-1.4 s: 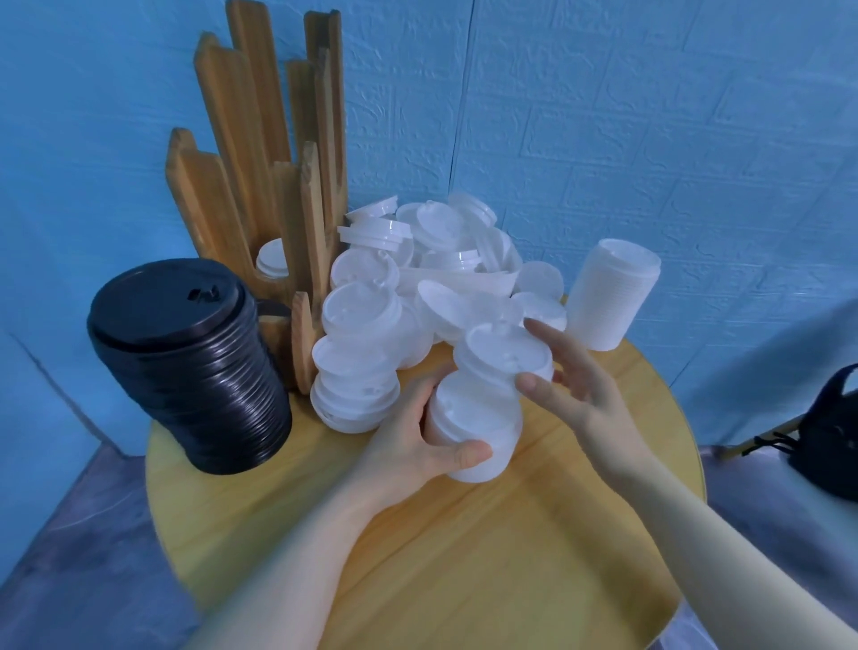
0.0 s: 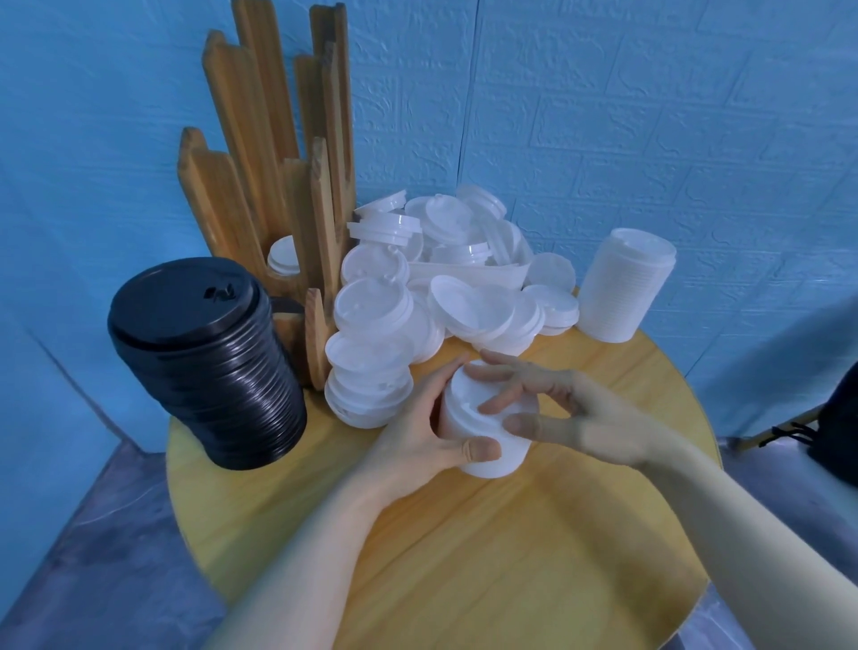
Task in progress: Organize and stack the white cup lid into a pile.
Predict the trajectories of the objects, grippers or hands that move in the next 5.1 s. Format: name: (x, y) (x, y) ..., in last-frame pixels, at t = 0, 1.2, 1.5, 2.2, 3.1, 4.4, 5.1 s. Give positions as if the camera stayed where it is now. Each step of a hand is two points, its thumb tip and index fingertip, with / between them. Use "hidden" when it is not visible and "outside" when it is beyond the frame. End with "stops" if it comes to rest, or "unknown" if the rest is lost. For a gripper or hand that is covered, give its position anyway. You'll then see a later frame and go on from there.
white cup lid: (457, 304) (458, 307) (480, 288) (511, 372) (490, 392) stops
white cup lid: (491, 314) (491, 314) (491, 314) (491, 314) (491, 314) (478, 312) (533, 333)
left hand: (506, 454)/(472, 356) (499, 437)/(473, 356) (500, 439)/(474, 356) (507, 436)/(476, 340) (495, 454)/(460, 343) (502, 433)/(475, 355) (506, 433)/(463, 334)
right hand: (500, 431)/(477, 408) (465, 328)/(471, 322) (504, 299)/(510, 299) (552, 368)/(533, 364) (490, 433)/(469, 390) (501, 331)/(496, 324) (576, 314)/(558, 304)

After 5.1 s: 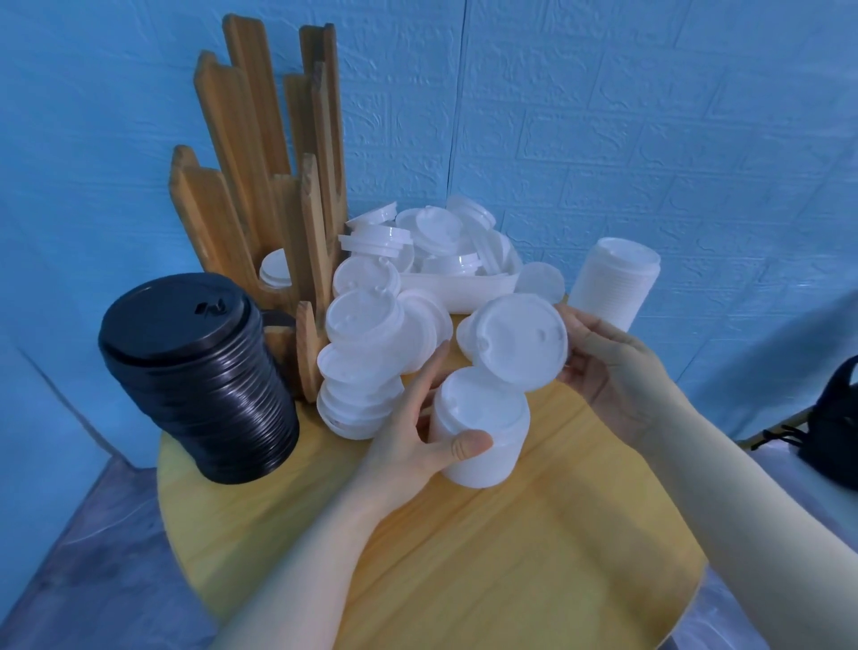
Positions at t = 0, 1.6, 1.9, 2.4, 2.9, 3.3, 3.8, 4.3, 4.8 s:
white cup lid: (520, 342) (482, 396) (482, 400) (488, 395) (489, 389) (486, 390) (487, 389) hidden hidden
white cup lid: (506, 323) (506, 323) (506, 323) (506, 323) (506, 323) (502, 324) (519, 308) (498, 377) (485, 385)
left hand: (496, 441)/(453, 344) (503, 452)/(466, 360) (501, 462)/(464, 366) (509, 450)/(470, 368) (504, 440)/(477, 359) (501, 437)/(473, 361) (500, 436)/(474, 360) (510, 444)/(468, 339) (510, 450)/(471, 340)
right hand: (563, 323)/(545, 313) (464, 442)/(479, 372) (471, 439)/(491, 376) (494, 423)/(503, 364) (518, 408)/(503, 365) (490, 340)/(511, 289) (504, 334)/(528, 294) (508, 418)/(480, 391) (492, 413)/(460, 388)

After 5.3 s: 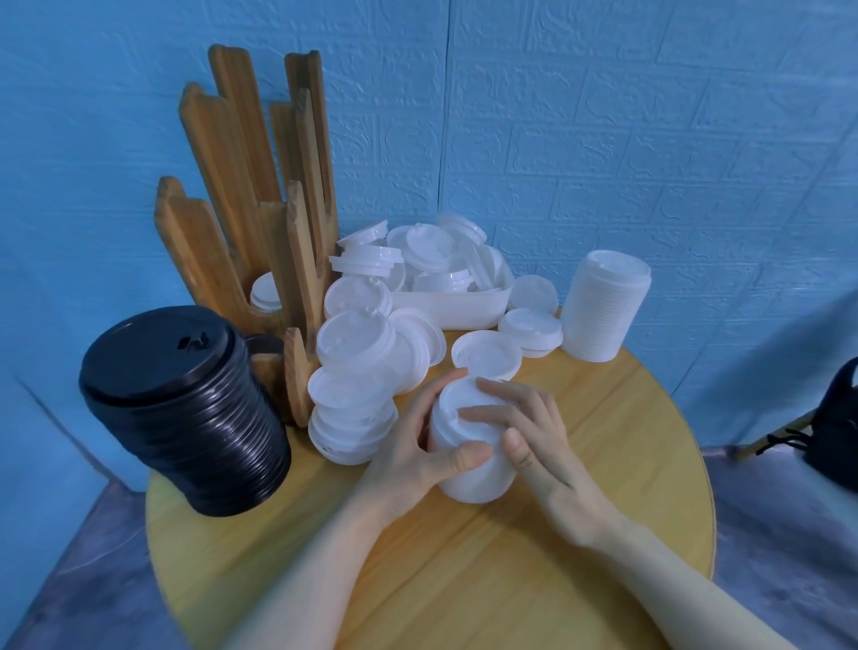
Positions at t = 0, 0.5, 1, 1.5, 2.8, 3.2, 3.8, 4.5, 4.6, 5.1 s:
white cup lid: (487, 355) (484, 355) (500, 340) (508, 369) (484, 401) (476, 403) (474, 406) (464, 405) stops
white cup lid: hidden hidden (488, 362) (488, 362) (488, 362) (488, 362) (488, 362) (488, 362) (488, 362) (498, 340)
left hand: (490, 453)/(469, 378) (487, 457)/(466, 380) (488, 454)/(465, 377) (500, 453)/(452, 346) (499, 455)/(461, 365) (489, 463)/(454, 362) (488, 462)/(461, 372) (491, 453)/(451, 369) stops
right hand: (508, 422)/(466, 408) (506, 383)/(500, 384) (509, 352)/(512, 353) (544, 341)/(523, 336) (458, 419)/(500, 398) (484, 431)/(466, 405) (472, 428)/(473, 410) (522, 372)/(504, 344) (505, 378)/(497, 341) (514, 354)/(506, 352)

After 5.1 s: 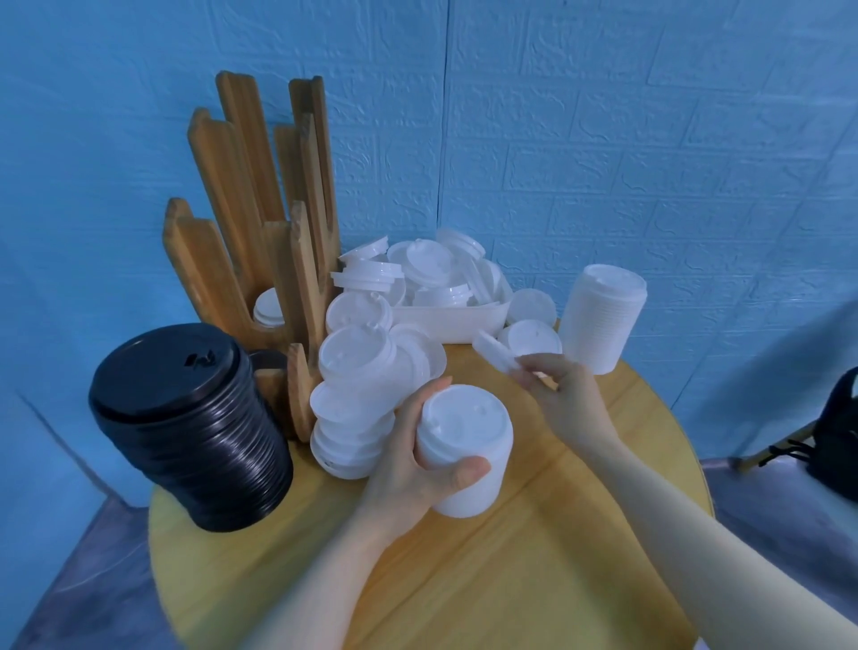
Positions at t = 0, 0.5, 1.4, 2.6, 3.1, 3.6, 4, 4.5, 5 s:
white cup lid: (497, 354) (480, 394) (458, 421) (468, 417) (467, 407) (462, 404) (465, 408) (464, 412) hidden
white cup lid: (534, 340) (534, 340) (534, 340) (534, 340) (526, 345) (507, 361) (504, 380) (502, 352) (471, 404)
white cup lid: hidden hidden (524, 365) (524, 365) (503, 366) (485, 367) (473, 368) stops
left hand: (491, 469)/(452, 381) (496, 466)/(450, 360) (498, 494)/(433, 364) (500, 456)/(448, 363) (489, 448)/(453, 369) (491, 448)/(456, 368) (490, 449)/(455, 370) (493, 456)/(449, 367) (498, 479)/(440, 362)
right hand: (513, 367)/(506, 366) (524, 409)/(525, 366) (461, 439)/(437, 400) (487, 437)/(459, 413) (520, 363)/(531, 317) (503, 375)/(512, 336) (492, 409)/(485, 350) (500, 358)/(495, 320) (445, 437)/(442, 378)

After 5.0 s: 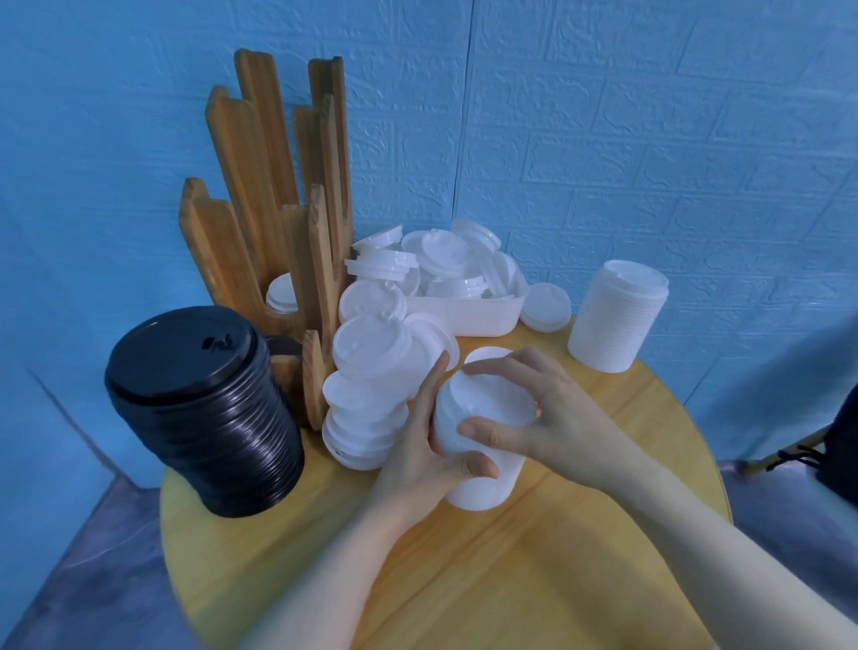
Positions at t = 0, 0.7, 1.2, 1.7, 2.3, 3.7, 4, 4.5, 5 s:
stack of white cup lids: (480, 446) (480, 445) (483, 442) (481, 442) (484, 442) (481, 445) (485, 442) (498, 410) (493, 388)
white cup lid: (488, 358) (488, 358) (488, 358) (512, 372) (548, 333) (488, 404) (495, 406) (515, 369) (503, 340)
left hand: (516, 475)/(457, 354) (509, 463)/(470, 367) (507, 453)/(467, 366) (508, 454)/(468, 364) (509, 453)/(472, 358) (514, 466)/(463, 347) (525, 461)/(476, 360) (525, 405)/(486, 338) (513, 388)/(470, 326)
right hand: (464, 430)/(460, 371) (474, 424)/(470, 382) (536, 368)/(519, 350) (527, 402)/(516, 391) (585, 339)/(567, 335) (466, 445)/(460, 407) (493, 430)/(466, 407) (520, 380)/(484, 370) (538, 331)/(543, 285)

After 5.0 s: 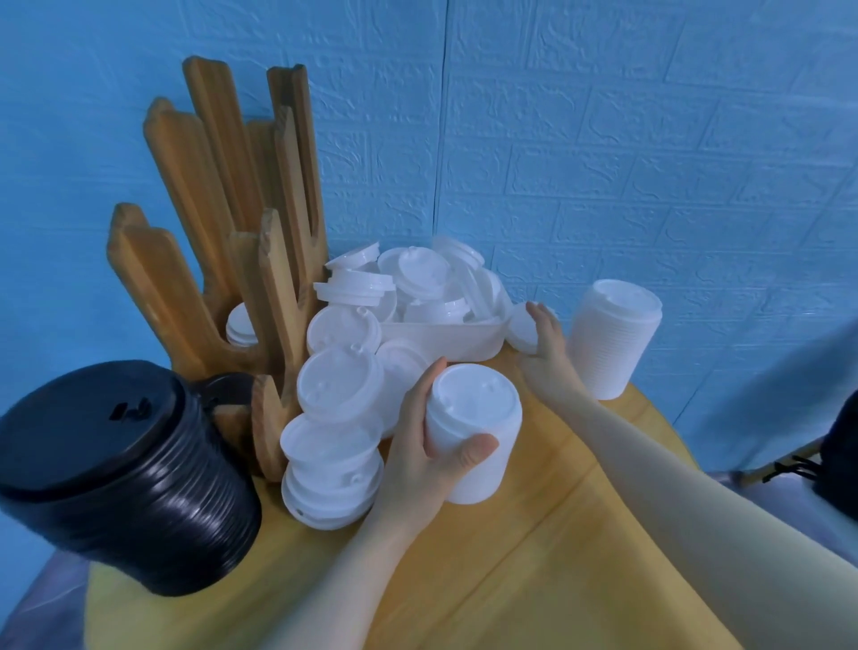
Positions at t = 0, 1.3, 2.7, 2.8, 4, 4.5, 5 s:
stack of white cup lids: (472, 434) (475, 434) (464, 560) (463, 566) (461, 558) stops
white cup lid: (475, 398) (476, 398) (459, 504) hidden hidden hidden hidden
white cup lid: (528, 327) (522, 336) (504, 463) (490, 507) (462, 512) (460, 510) (452, 529)
left hand: (494, 437)/(447, 361) (503, 442)/(452, 363) (494, 580)/(426, 419) (495, 577)/(429, 413) (495, 597)/(435, 423) (472, 594)/(442, 420) (477, 595)/(447, 433)
right hand: (524, 357)/(529, 307) (518, 356)/(525, 315) (520, 502)/(479, 387) (524, 542)/(453, 446) (503, 531)/(449, 470) (518, 485)/(438, 479) (456, 551)/(422, 485)

